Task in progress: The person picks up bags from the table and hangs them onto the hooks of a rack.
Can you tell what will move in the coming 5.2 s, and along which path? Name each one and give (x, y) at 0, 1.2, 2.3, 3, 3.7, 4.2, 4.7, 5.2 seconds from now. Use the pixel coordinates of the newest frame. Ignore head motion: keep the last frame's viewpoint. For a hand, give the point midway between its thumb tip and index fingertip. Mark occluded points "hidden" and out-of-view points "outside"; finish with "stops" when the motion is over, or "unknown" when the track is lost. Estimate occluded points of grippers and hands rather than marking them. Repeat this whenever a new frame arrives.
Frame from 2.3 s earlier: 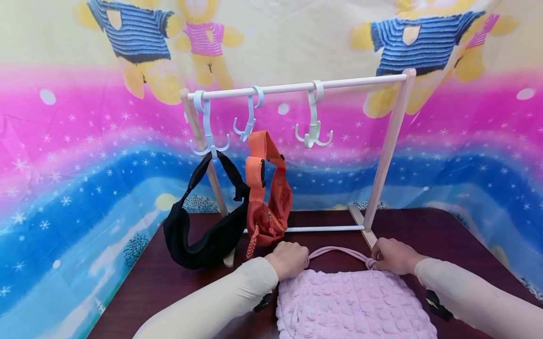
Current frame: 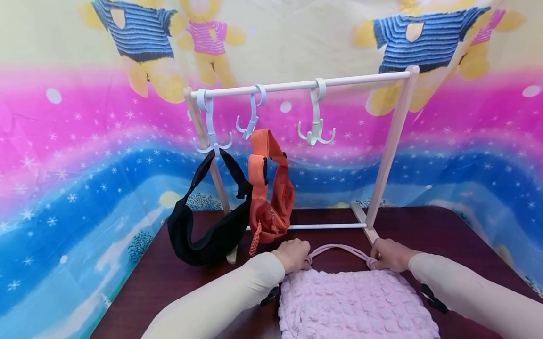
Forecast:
pink quilted handbag: (355, 304) (355, 302) (354, 297) (354, 295) (356, 295) (355, 293) stops
left hand: (311, 267) (311, 267) (311, 262) (309, 257) (311, 253) (312, 251) (314, 249) (313, 246)
right hand: (378, 271) (381, 269) (377, 264) (376, 257) (379, 253) (379, 251) (381, 248) (381, 244)

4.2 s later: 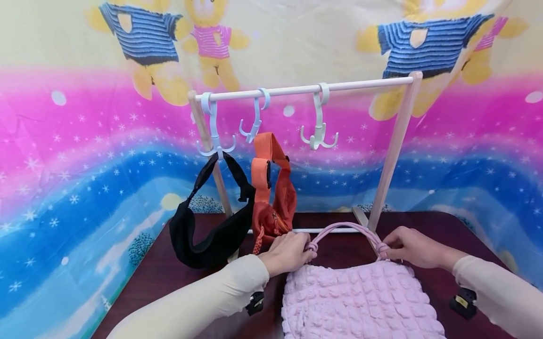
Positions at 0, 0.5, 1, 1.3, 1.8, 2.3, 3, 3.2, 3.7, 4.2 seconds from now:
pink quilted handbag: (358, 299) (359, 297) (358, 295) (359, 295) (358, 294) (357, 292) stops
left hand: (314, 255) (316, 253) (316, 250) (315, 250) (314, 247) (315, 245) (313, 241) (313, 242) (312, 240) (312, 237)
right hand: (382, 256) (383, 253) (384, 248) (385, 247) (383, 245) (382, 243) (382, 240) (382, 239) (382, 237) (384, 233)

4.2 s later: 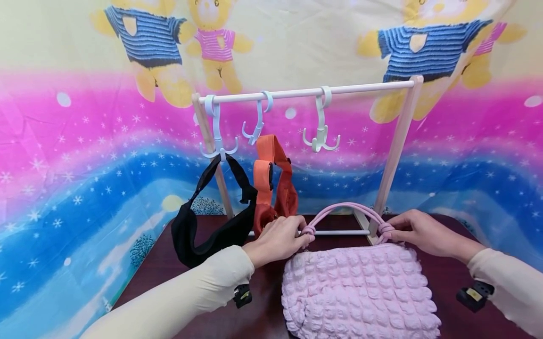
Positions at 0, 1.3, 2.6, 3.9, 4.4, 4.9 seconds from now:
pink quilted handbag: (357, 289) (353, 280) (350, 271) (346, 258) (345, 254) (343, 252)
left hand: (314, 238) (315, 230) (313, 223) (308, 212) (307, 209) (306, 206)
right hand: (385, 234) (386, 226) (387, 220) (386, 214) (386, 212) (386, 209)

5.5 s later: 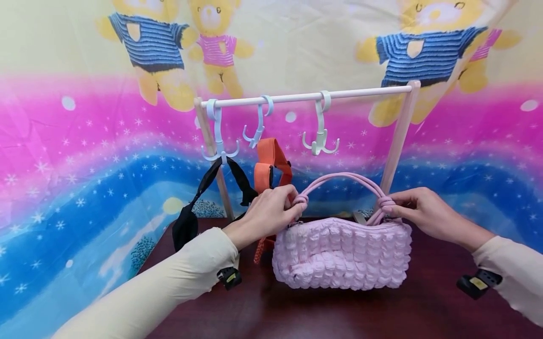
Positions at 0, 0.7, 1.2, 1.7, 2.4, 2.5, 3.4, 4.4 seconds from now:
pink quilted handbag: (342, 251) (340, 247) (337, 244) (334, 241) stops
left hand: (306, 206) (303, 202) (302, 197) (297, 195) (296, 193) (297, 193) stops
right hand: (384, 209) (383, 203) (382, 200) (378, 196) (379, 193) stops

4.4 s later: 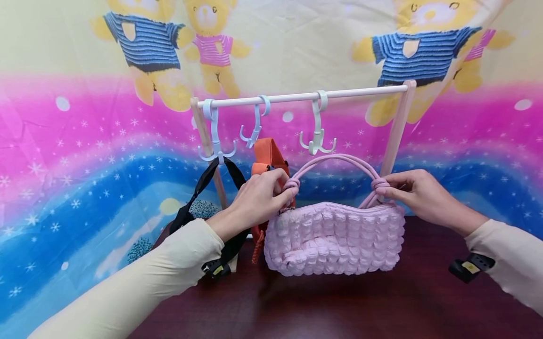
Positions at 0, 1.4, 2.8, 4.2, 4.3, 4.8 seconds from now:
pink quilted handbag: (334, 237) (335, 235) (332, 229) (322, 223) stops
left hand: (298, 191) (297, 189) (294, 181) (288, 172) stops
right hand: (380, 191) (381, 188) (375, 178) (361, 173) (360, 173) (356, 174)

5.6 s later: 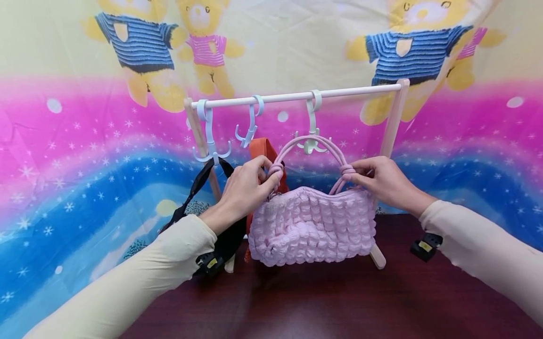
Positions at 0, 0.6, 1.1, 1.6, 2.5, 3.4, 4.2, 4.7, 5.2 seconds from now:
pink quilted handbag: (312, 224) (310, 227) (313, 229) (312, 231) (315, 236) stops
left hand: (280, 173) (280, 175) (283, 179) (283, 182) (294, 202) (295, 207) stops
right hand: (347, 176) (344, 178) (346, 180) (344, 184) (344, 191) (340, 191) (338, 192) stops

